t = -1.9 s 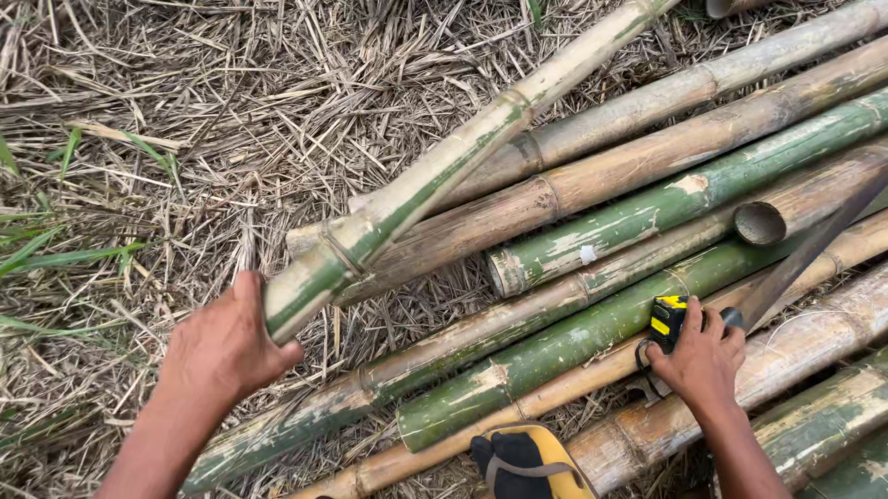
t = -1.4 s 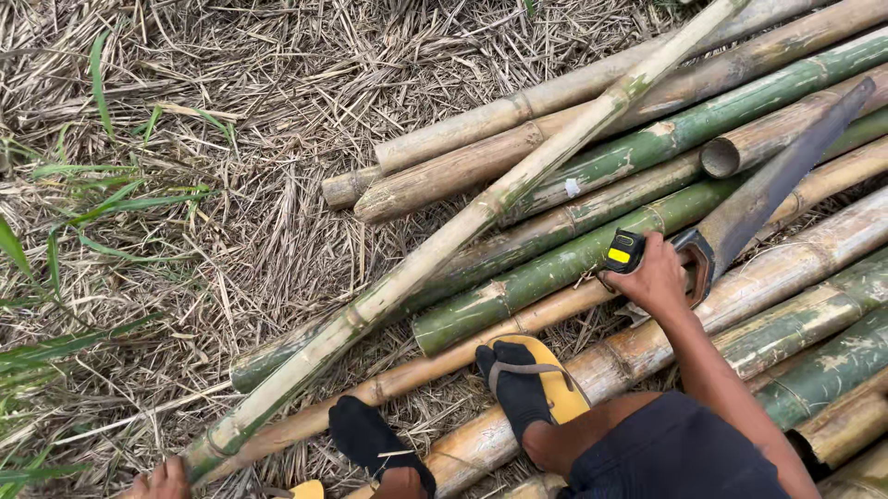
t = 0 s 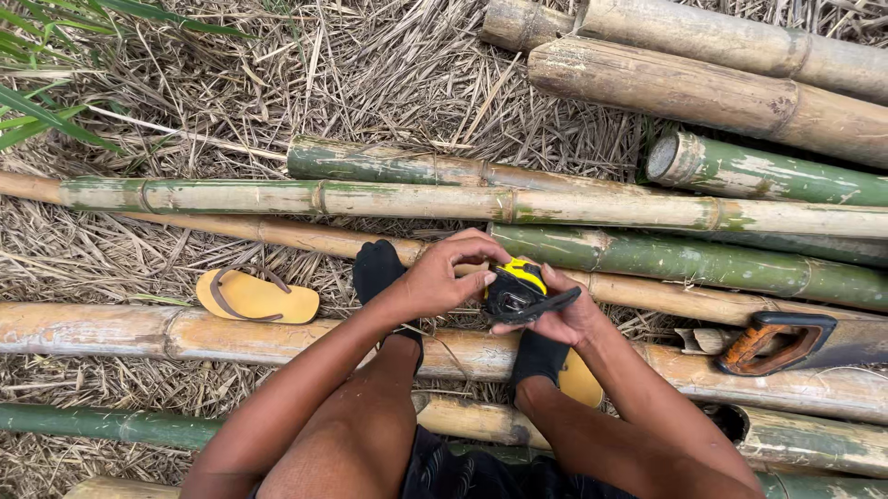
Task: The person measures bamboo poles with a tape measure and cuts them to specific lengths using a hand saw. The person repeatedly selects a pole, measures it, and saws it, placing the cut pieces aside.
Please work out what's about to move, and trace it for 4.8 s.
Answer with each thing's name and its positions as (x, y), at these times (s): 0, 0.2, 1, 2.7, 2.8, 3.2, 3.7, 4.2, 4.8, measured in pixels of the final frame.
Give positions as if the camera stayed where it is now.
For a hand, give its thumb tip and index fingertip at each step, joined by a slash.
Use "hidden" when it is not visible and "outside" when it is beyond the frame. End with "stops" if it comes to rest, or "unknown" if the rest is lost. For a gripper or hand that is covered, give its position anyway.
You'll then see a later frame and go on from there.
thin pale bamboo pole with green streaks: (479, 205) (479, 205) (479, 205) (479, 205) (479, 205) (479, 205) (479, 205) (688, 219) (540, 157)
hand saw with orange and black handle: (819, 344) (819, 344) (819, 344) (819, 344) (819, 344) (819, 344) (819, 344) (819, 344) (840, 353)
yellow and black tape measure: (516, 288) (504, 293) (679, 231) outside outside outside (655, 311) (649, 361) (620, 326)
left hand: (495, 279)/(503, 261) (489, 277)/(488, 270) (202, 185)/(214, 187) unknown
right hand: (541, 267)/(508, 270) (498, 298)/(502, 279) (654, 245)/(646, 217) outside outside outside (782, 340)/(780, 305) (783, 358)/(758, 357) (725, 342)/(768, 342)

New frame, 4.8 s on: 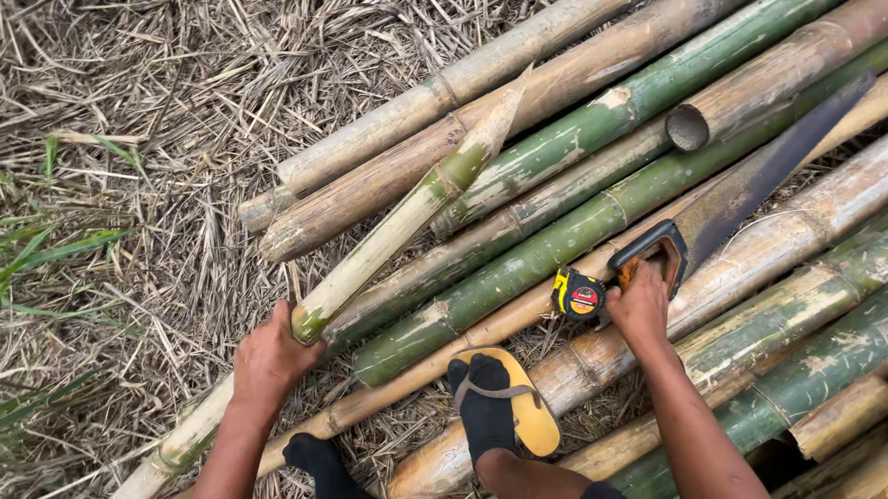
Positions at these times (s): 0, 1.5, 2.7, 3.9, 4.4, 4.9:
thin pale bamboo pole with green streaks: (322, 305) outside (212, 473) (214, 460) (213, 465) (210, 451)
hand saw with orange and black handle: (735, 197) (358, 238) (510, 260) (509, 267) (515, 264) (443, 244)
left hand: (329, 344)/(294, 322) (269, 296)/(234, 294) (249, 262)/(261, 284) (223, 270)/(242, 282) (232, 269)/(248, 280) (239, 261)/(247, 272)
right hand: (614, 288)/(644, 261) (372, 330)/(378, 321) (504, 375)/(484, 355) (495, 385)/(470, 355) (501, 387)/(487, 373) (422, 352)/(422, 345)

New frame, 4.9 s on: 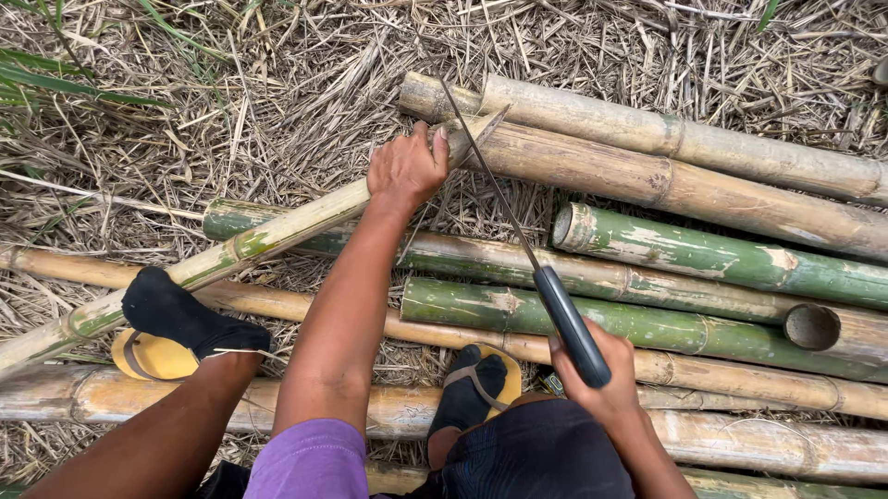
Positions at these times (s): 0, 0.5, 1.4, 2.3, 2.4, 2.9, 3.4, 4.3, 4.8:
thin pale bamboo pole with green streaks: (243, 249) (243, 250) (259, 241) (245, 255) (272, 241) (422, 150) (364, 198) (312, 188) (144, 429)
hand saw with orange and black handle: (523, 243) (477, 155) (525, 261) (482, 202) (555, 316) (610, 246) (543, 137) (694, 231) (741, 231)
small pointed bamboo offcut: hidden hidden hidden hidden hidden (478, 130) (478, 24) stops
left hand: (439, 130)/(421, 140) (435, 135)/(416, 146) (423, 121)/(414, 154) (418, 130)/(398, 144) (426, 133)/(410, 148) (424, 129)/(397, 153) (450, 136)/(427, 144) (321, 230)/(294, 190) (398, 361)/(395, 315)
right hand: (551, 344)/(553, 337) (499, 247)/(504, 248) (560, 359)/(557, 347) (516, 323)/(515, 314) (598, 442)/(593, 440) (574, 401)/(572, 390) (511, 252)/(513, 245) (593, 333)/(622, 294) (504, 330)/(484, 298)

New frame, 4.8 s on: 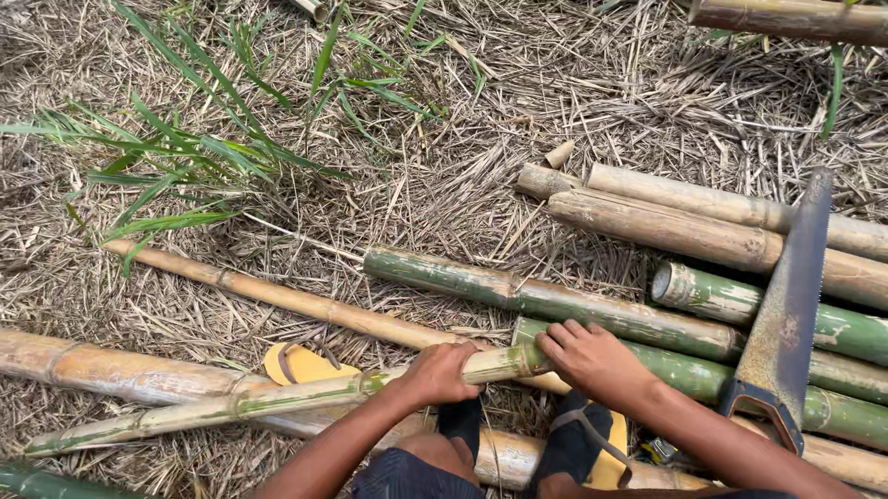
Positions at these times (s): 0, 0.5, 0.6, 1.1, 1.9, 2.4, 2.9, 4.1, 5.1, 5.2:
thin pale bamboo pole with green streaks: (291, 398) (376, 400) (369, 348) (361, 84) hidden hidden hidden hidden hidden hidden
hand saw with orange and black handle: (788, 316) (788, 316) (788, 316) (788, 316) (797, 334) outside outside outside stops
yellow and black tape measure: (660, 449) (660, 449) (660, 449) (660, 449) (660, 449) (660, 449) (660, 449) (685, 481) (612, 449) (607, 455)
thick beige and gray-green bamboo pole: (735, 211) (735, 211) (735, 211) (735, 211) outside outside outside hidden (763, 342) (760, 349)
left hand: (473, 389)/(473, 351) (467, 414)/(462, 390) (483, 394)/(479, 370) (401, 136)/(393, 106) (638, 197)/(631, 176) (675, 237)/(651, 201) (582, 329)/(591, 272) unknown
right hand: (564, 364)/(547, 334) (773, 431)/(758, 380) (773, 451)/(760, 397) (479, 208)/(483, 164) (719, 417)/(756, 431) outside (821, 481)/outside (644, 475)/(672, 470) (601, 417)/(566, 402) (596, 420)/(560, 412)

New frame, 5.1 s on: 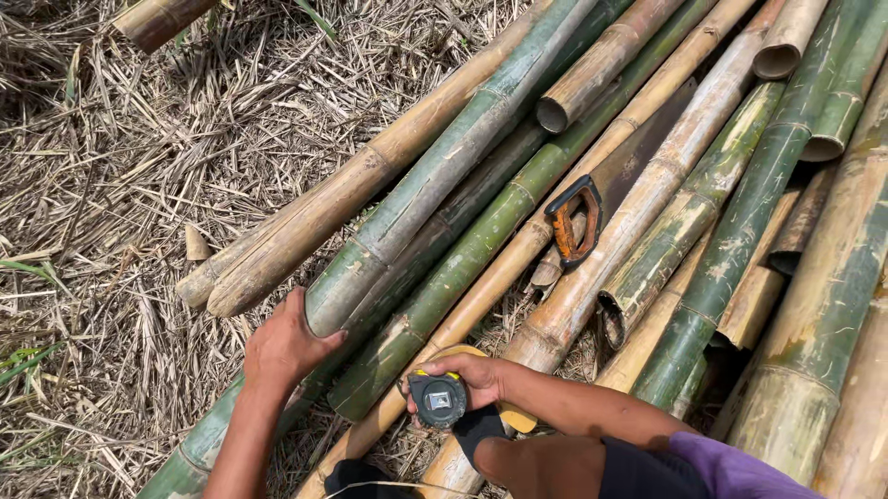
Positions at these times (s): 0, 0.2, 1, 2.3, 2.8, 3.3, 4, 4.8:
yellow and black tape measure: (438, 398) (446, 398) (478, 355) (484, 221) (507, 210) (507, 210) (451, 251) (472, 260)
thick beige and gray-green bamboo pole: (382, 243) (388, 247) (383, 208) (223, 43) (223, 43) (223, 43) hidden hidden
long green bamboo pole with peeled patches: (590, 35) (590, 35) (590, 35) (464, 113) (510, 124) (511, 90) (284, 345) (296, 383)
left hand: (344, 337)/(303, 292) (349, 341)/(308, 299) (241, 430)/(188, 366) (341, 238)/(343, 242) (430, 298)/(410, 298) (417, 202)/(394, 175) outside (295, 432)/(246, 407)
right hand: (429, 366)/(407, 388) (434, 366)/(417, 393) (472, 333)/(452, 349) (475, 266)/(489, 215) (557, 189)/(508, 190) (442, 192)/(425, 192) (465, 306)/(453, 254) (487, 274)/(494, 217)

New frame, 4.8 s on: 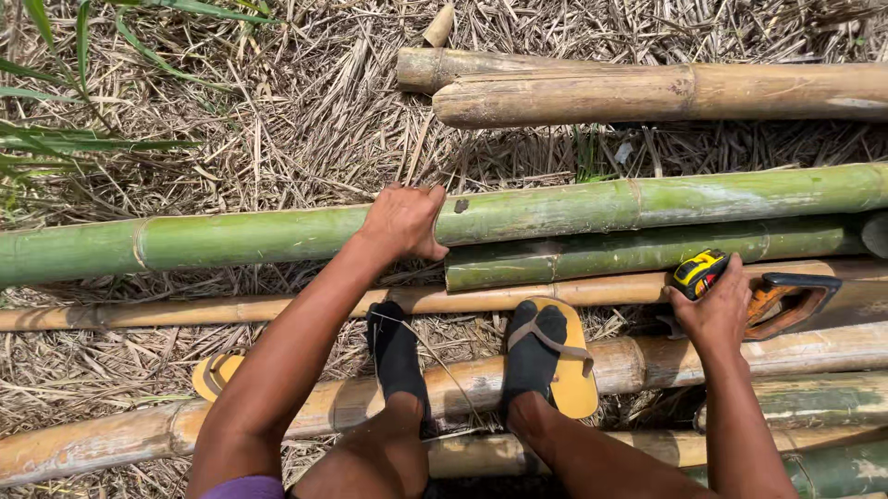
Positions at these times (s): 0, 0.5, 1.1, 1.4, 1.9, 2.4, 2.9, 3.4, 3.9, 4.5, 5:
yellow and black tape measure: (699, 273) (633, 308) (452, 247) (443, 257) (621, 230) (511, 253) (339, 293) (567, 234) (677, 223) (695, 221) (714, 237)
long green bamboo pole with peeled patches: (458, 219) (482, 238) (357, 213) (357, 213) (357, 213) (357, 213) (357, 213) (357, 213) (357, 213) (514, 224) (568, 223)
left hand: (440, 254)/(426, 203) (225, 281)/(207, 240) (426, 223)/(420, 207) (442, 241)/(438, 247) (284, 249)/(293, 241) (115, 266)/(132, 258) (81, 268)/(96, 259) (137, 238)/(127, 252) (506, 234)/(500, 222) (595, 224)/(553, 204) (588, 227)/(553, 207)
right hand: (668, 289)/(738, 255) (625, 322)/(615, 293) (492, 254)/(481, 214) (484, 260)/(473, 224) (635, 246)/(623, 214) (524, 254)/(523, 224) (398, 279)/(408, 244) (576, 244)/(573, 222) (644, 225)/(653, 217) (648, 228)/(659, 223) (647, 243)/(660, 234)

